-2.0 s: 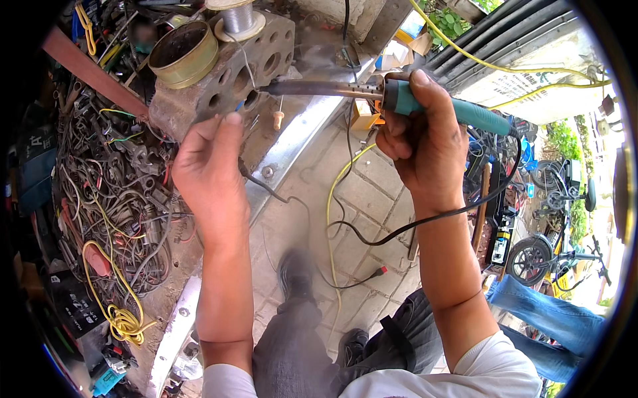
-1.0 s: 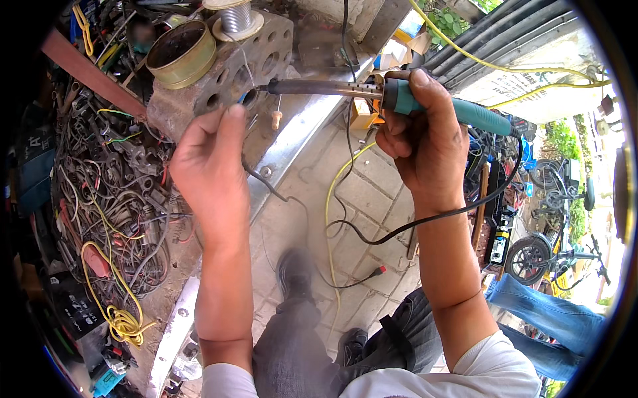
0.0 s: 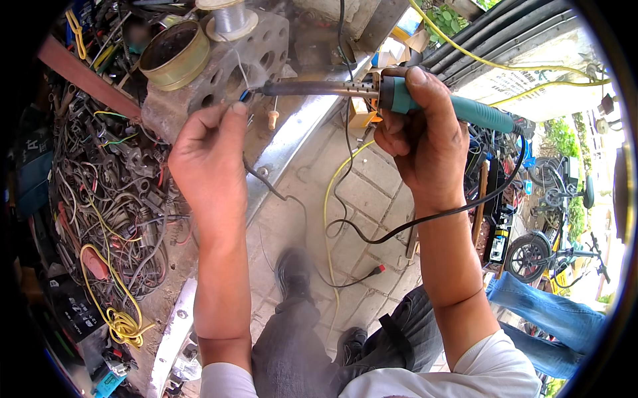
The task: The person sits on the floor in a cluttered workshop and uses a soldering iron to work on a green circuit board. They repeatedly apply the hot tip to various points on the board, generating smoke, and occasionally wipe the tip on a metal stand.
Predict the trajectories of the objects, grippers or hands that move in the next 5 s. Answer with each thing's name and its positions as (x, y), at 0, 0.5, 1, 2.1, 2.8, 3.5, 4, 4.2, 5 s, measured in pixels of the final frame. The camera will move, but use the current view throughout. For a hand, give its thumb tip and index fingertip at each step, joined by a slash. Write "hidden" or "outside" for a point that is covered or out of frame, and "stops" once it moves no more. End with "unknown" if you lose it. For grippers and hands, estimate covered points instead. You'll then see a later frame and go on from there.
teal soldering iron: (387, 94) (386, 90) (387, 93) (388, 96) (386, 95) (387, 93) (388, 94) (388, 94) (397, 102)
right hand: (415, 74)/(397, 91) (414, 70)/(395, 89) (415, 73)/(395, 89) (418, 83)/(387, 76) (414, 81)/(381, 76) (416, 77)/(387, 76) (417, 77)/(386, 75) (418, 78)/(387, 75) (426, 85)/(394, 82)

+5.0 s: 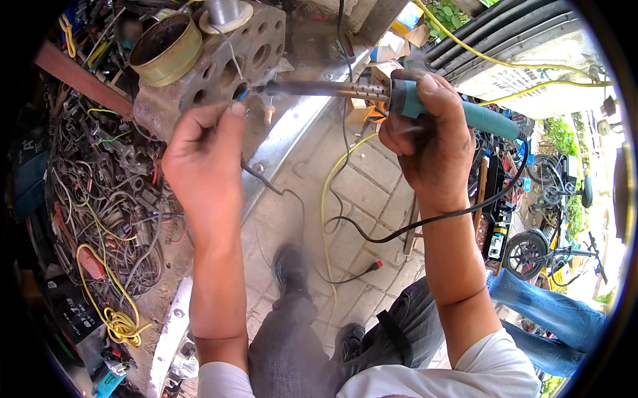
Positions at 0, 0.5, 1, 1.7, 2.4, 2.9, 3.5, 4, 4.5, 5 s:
teal soldering iron: (398, 97) (416, 107) (423, 111) (409, 176) (404, 184) (405, 184) (448, 132) (450, 137) stops
black cable with red plug and blue wire end: (300, 199) (309, 207) (315, 210) (312, 211) (315, 210) (313, 210) (319, 209) stops
left hand: (235, 108)/(231, 109) (253, 128)/(249, 115) (256, 130)/(254, 114) (245, 125)/(247, 128) (250, 123)/(251, 130) (248, 124)/(248, 130) (250, 127)/(260, 136) (260, 128)/(270, 132) stops
right hand: (429, 79)/(395, 76) (444, 86)/(423, 101) (452, 91)/(429, 104) (408, 219)/(426, 156) (401, 226)/(417, 173) (399, 225)/(412, 174) (488, 132)/(452, 104) (485, 136)/(452, 112) (484, 147)/(455, 116) (485, 144)/(452, 109)

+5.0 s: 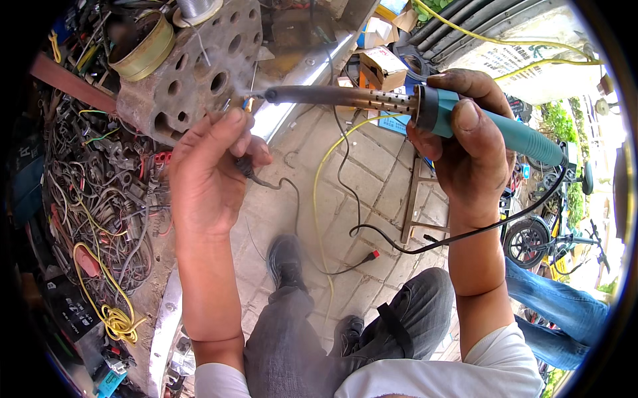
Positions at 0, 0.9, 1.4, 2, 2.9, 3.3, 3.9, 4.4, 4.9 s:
teal soldering iron: (428, 108) (428, 109) (428, 114) (431, 114) (431, 112) (445, 111) (430, 145) (458, 116) (391, 78)
left hand: (231, 114)/(242, 118) (232, 114)/(237, 123) (231, 113)/(238, 127) (232, 114)/(240, 122) (242, 113)/(240, 120) (245, 113)/(244, 119) (247, 112)/(246, 122) (232, 115)/(246, 105) (222, 129)/(228, 129)
right hand: (465, 108)/(428, 77) (463, 111)/(431, 77) (458, 117)/(433, 83) (467, 118)/(436, 82) (469, 107)/(432, 80) (478, 113)/(448, 82) (444, 184)/(445, 115) (485, 122)/(461, 90) (418, 71)/(399, 60)

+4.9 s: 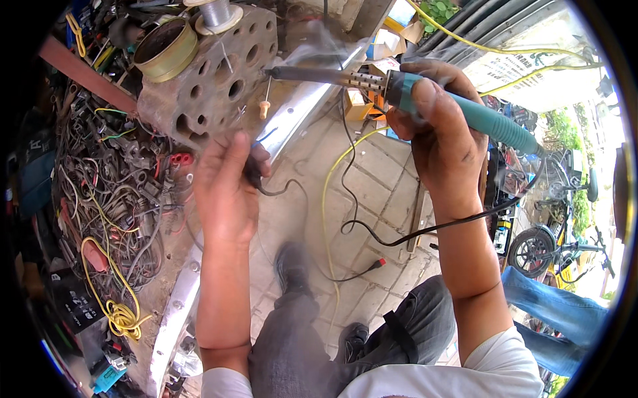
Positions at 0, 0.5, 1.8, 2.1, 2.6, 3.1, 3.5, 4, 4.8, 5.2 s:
teal soldering iron: (397, 89) (366, 73) (363, 74) (363, 74) (362, 73) (362, 73) (368, 74) (402, 88) (425, 98) (435, 99)
left hand: (239, 133)/(245, 133) (221, 101)/(220, 112) (219, 95)/(214, 106) (220, 95)/(217, 107) (221, 94)/(219, 105) (223, 96)/(222, 106) (226, 98)/(226, 107) (228, 110)/(231, 118) (223, 117)/(234, 141) (230, 125)/(241, 141)
right hand: (420, 82)/(404, 72) (385, 60)/(373, 60) (385, 62)/(373, 58) (385, 61)/(373, 58) (383, 60)/(375, 58) (384, 61)/(374, 58) (393, 63)/(378, 58) (434, 73)/(400, 66) (458, 87)/(420, 76) (467, 91)/(429, 73)

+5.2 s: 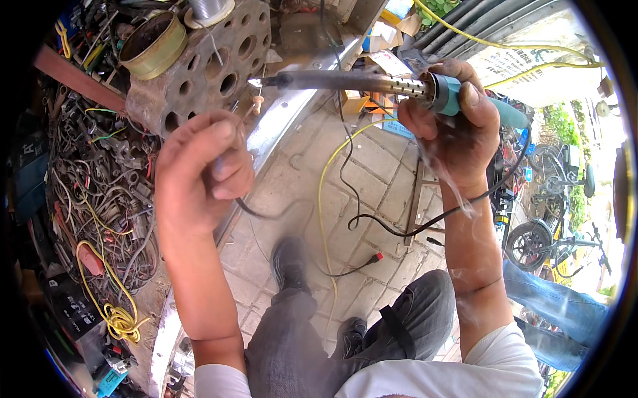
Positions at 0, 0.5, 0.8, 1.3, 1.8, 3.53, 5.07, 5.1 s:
teal soldering iron: (439, 94) (442, 102) (444, 105) (443, 108) (533, 202) (510, 301) (501, 257) (503, 256)
black cable with red plug and blue wire end: (304, 201) (305, 200) (307, 201) (308, 202) (368, 222) (475, 273) (463, 289) (463, 288)
left hand: (220, 122)/(232, 139) (243, 131)/(229, 128) (247, 131)/(232, 126) (248, 131)/(236, 128) (342, 134)/(337, 128) (477, 243)/(481, 248) (480, 244)/(477, 242) (480, 243)/(477, 242)
right hand: (473, 87)/(432, 66) (477, 84)/(438, 75) (481, 87)/(439, 78) (480, 91)/(441, 86) (557, 211)/(537, 179) (497, 302)/(510, 293) (478, 255)/(505, 251) (479, 255)/(506, 251)

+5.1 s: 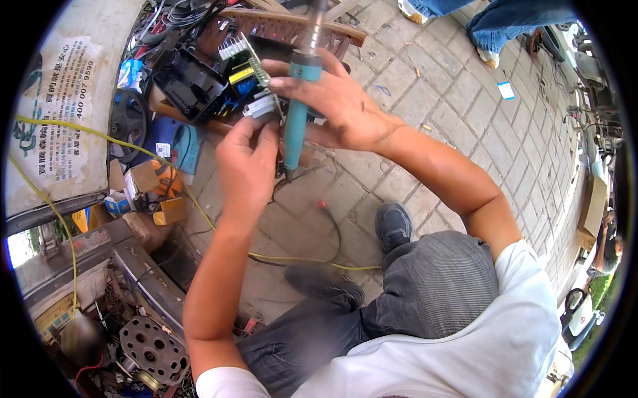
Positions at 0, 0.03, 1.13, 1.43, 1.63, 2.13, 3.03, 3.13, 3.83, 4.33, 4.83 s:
teal soldering iron: (305, 70) (301, 67) (380, 138) (360, 143) (357, 145) (358, 147) (352, 153) (353, 153) (371, 146) (360, 147) (358, 148)
black cable with red plug and blue wire end: (284, 263) (283, 262) (276, 218) (273, 228) (272, 221) (275, 222) (277, 223) (278, 224) (273, 220) stops
green circuit board: (253, 78) (252, 76) (240, 69) (242, 71) (244, 71) (246, 70) (247, 69) (247, 69) (253, 70) stops
left hand: (274, 123)/(278, 119) (272, 122)/(277, 118) (242, 116)/(238, 113) (244, 114)/(240, 111) (247, 115)/(245, 112) (250, 114)/(248, 111) (250, 113)/(248, 112) (250, 114)/(248, 113) (258, 122)/(246, 113) (257, 119)/(250, 111) (257, 119)/(251, 112)
right hand: (295, 127)/(271, 85) (294, 126)/(270, 83) (391, 150)/(385, 126) (368, 154)/(360, 134) (363, 156)/(359, 133) (364, 166)/(363, 131) (348, 173)/(361, 140) (348, 172)/(362, 139) (374, 155)/(379, 136) (362, 160)/(366, 135) (363, 160)/(364, 136)

